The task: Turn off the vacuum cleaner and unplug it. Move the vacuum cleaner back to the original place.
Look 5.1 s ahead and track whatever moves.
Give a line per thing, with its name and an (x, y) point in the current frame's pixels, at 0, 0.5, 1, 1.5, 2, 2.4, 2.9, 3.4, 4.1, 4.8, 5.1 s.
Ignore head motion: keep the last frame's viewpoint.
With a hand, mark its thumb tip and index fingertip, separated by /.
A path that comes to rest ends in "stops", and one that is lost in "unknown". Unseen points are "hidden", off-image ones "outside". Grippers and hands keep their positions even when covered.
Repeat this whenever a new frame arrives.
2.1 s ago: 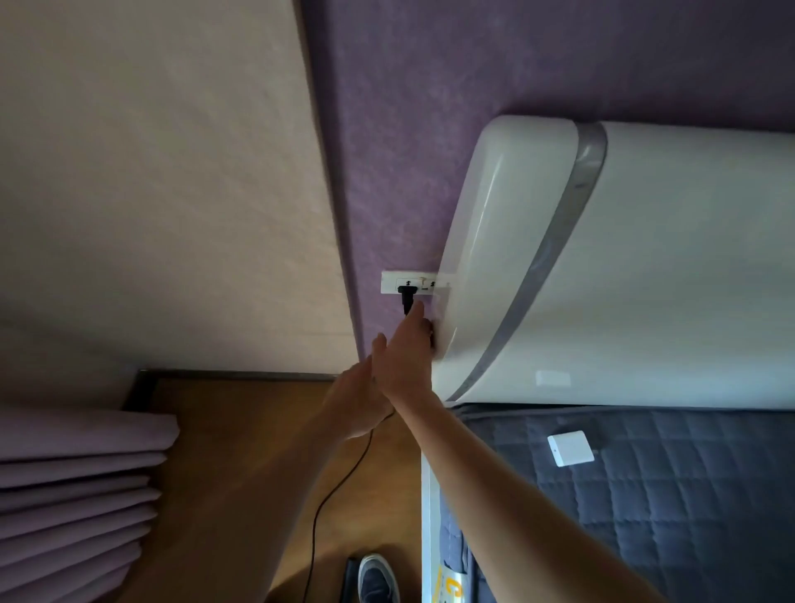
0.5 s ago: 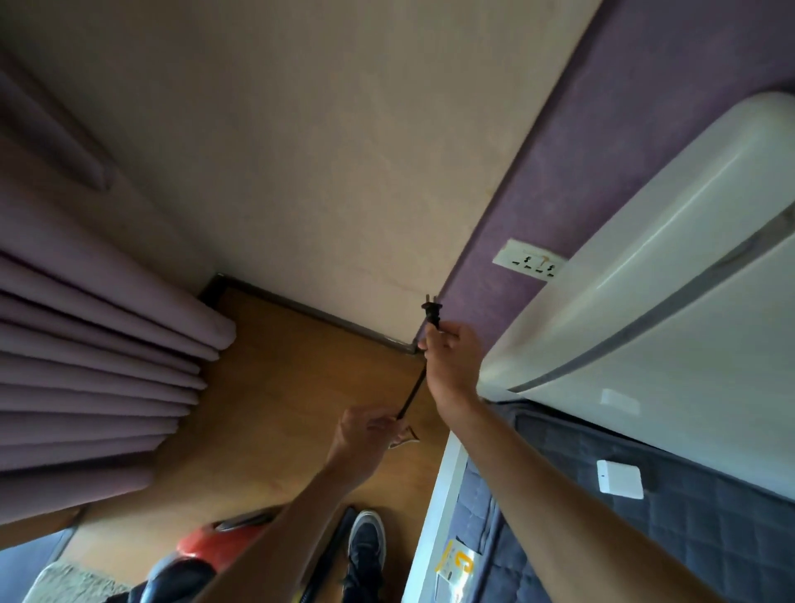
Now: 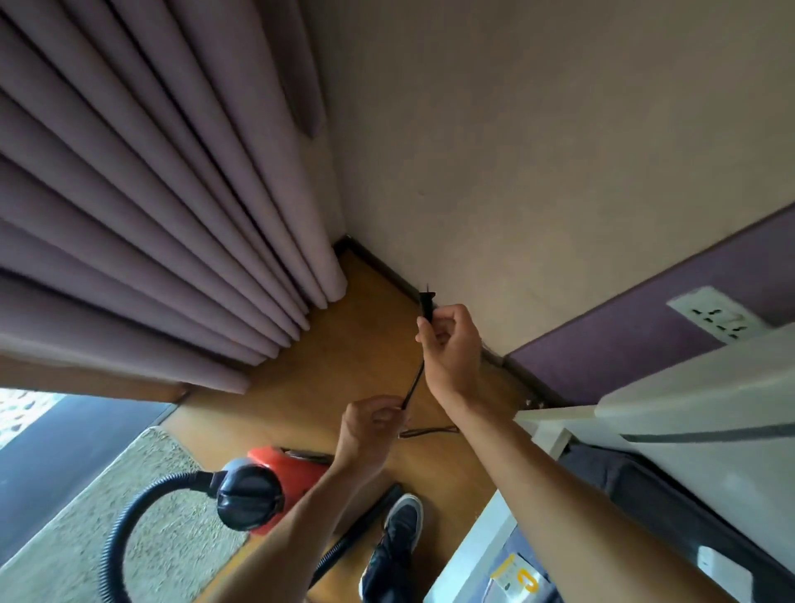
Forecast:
black power plug with cord: (427, 303) (221, 374) (117, 476) (126, 513) (186, 493) (197, 516) (208, 506) (206, 498) (210, 486) (150, 534) (51, 590)
red canister vacuum cleaner: (271, 490) (271, 490) (271, 490) (271, 490) (271, 490) (271, 490) (271, 490) (271, 490) (272, 487) (250, 486) (195, 506)
black ribbed vacuum hose: (130, 512) (130, 512) (130, 512) (130, 512) (130, 512) (130, 512) (130, 512) (130, 512) outside outside outside
left hand: (406, 416)/(411, 409) (266, 482)/(260, 481) (165, 584)/(156, 584) (189, 597)/(178, 597) (262, 529)/(251, 529) (276, 534)/(265, 535) (276, 523)/(270, 519) (283, 571)/(283, 576) (271, 602)/(273, 600) outside outside
right hand: (420, 318)/(429, 316) (234, 387)/(237, 383) (131, 481)/(140, 479) (140, 515)/(147, 509) (196, 494)/(209, 489) (207, 516)/(217, 509) (221, 510)/(213, 494) (226, 514)/(219, 489) (228, 512)/(229, 496) (198, 536)/(179, 537) (121, 585)/(88, 591)

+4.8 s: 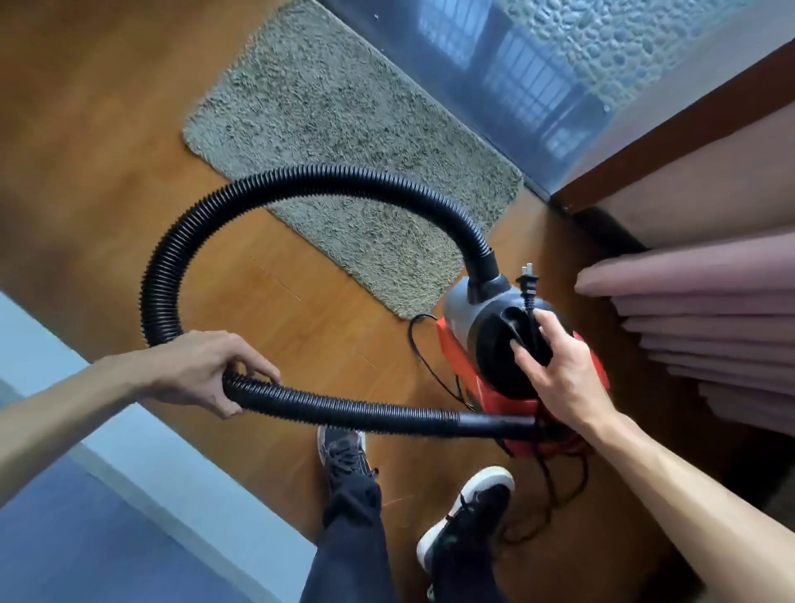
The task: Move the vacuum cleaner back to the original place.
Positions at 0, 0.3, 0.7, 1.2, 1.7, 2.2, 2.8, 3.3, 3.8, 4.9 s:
black power plug with cord: (528, 283) (557, 212) outside hidden hidden hidden hidden hidden hidden hidden
red canister vacuum cleaner: (515, 358) (548, 329) (540, 208) outside hidden hidden hidden hidden hidden hidden
black ribbed vacuum hose: (230, 201) outside hidden hidden hidden hidden hidden hidden hidden hidden
left hand: (239, 414)/(284, 392) (113, 413)/(180, 380) unknown
right hand: (515, 347)/(519, 324) (535, 309)/(545, 269) (498, 50)/outside unknown

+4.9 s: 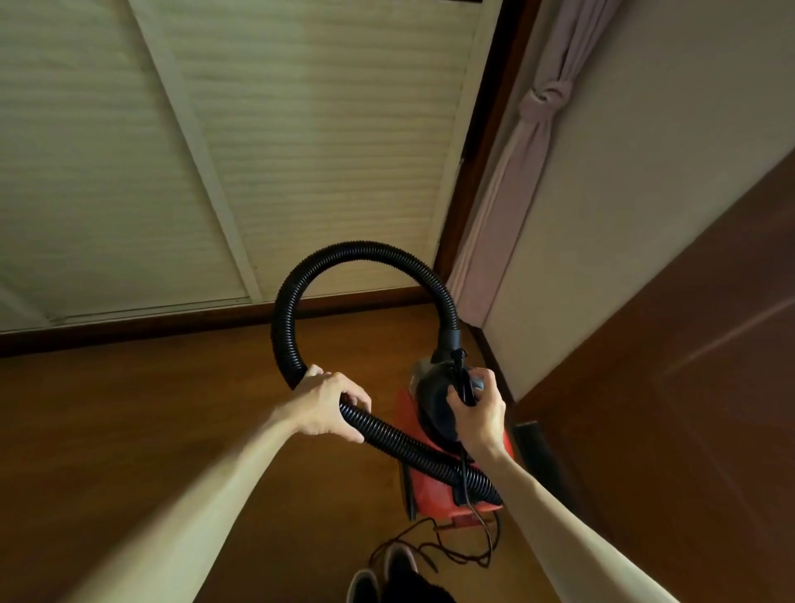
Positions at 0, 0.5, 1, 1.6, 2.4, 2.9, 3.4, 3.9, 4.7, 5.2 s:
black power plug with cord: (461, 359) (435, 301) (445, 254) (461, 236) (458, 269) (457, 276) (447, 293) (436, 320) (434, 330) (436, 337)
red canister vacuum cleaner: (452, 435) (424, 358) (435, 294) (433, 262) (416, 283) (418, 290) (415, 297) (409, 318) (410, 328) (410, 333)
black ribbed vacuum hose: hidden hidden (353, 181) (410, 162) (455, 186) (453, 196) (455, 230) (455, 262) (458, 273) (459, 276)
right hand: (453, 391)/(464, 380) (428, 325)/(437, 316) (436, 273)/(444, 266) (446, 250)/(456, 246) (436, 274)/(447, 274) (434, 281)/(445, 282) (428, 293)/(437, 296) (422, 318)/(429, 322) (420, 327)/(428, 333) (423, 333)/(429, 339)

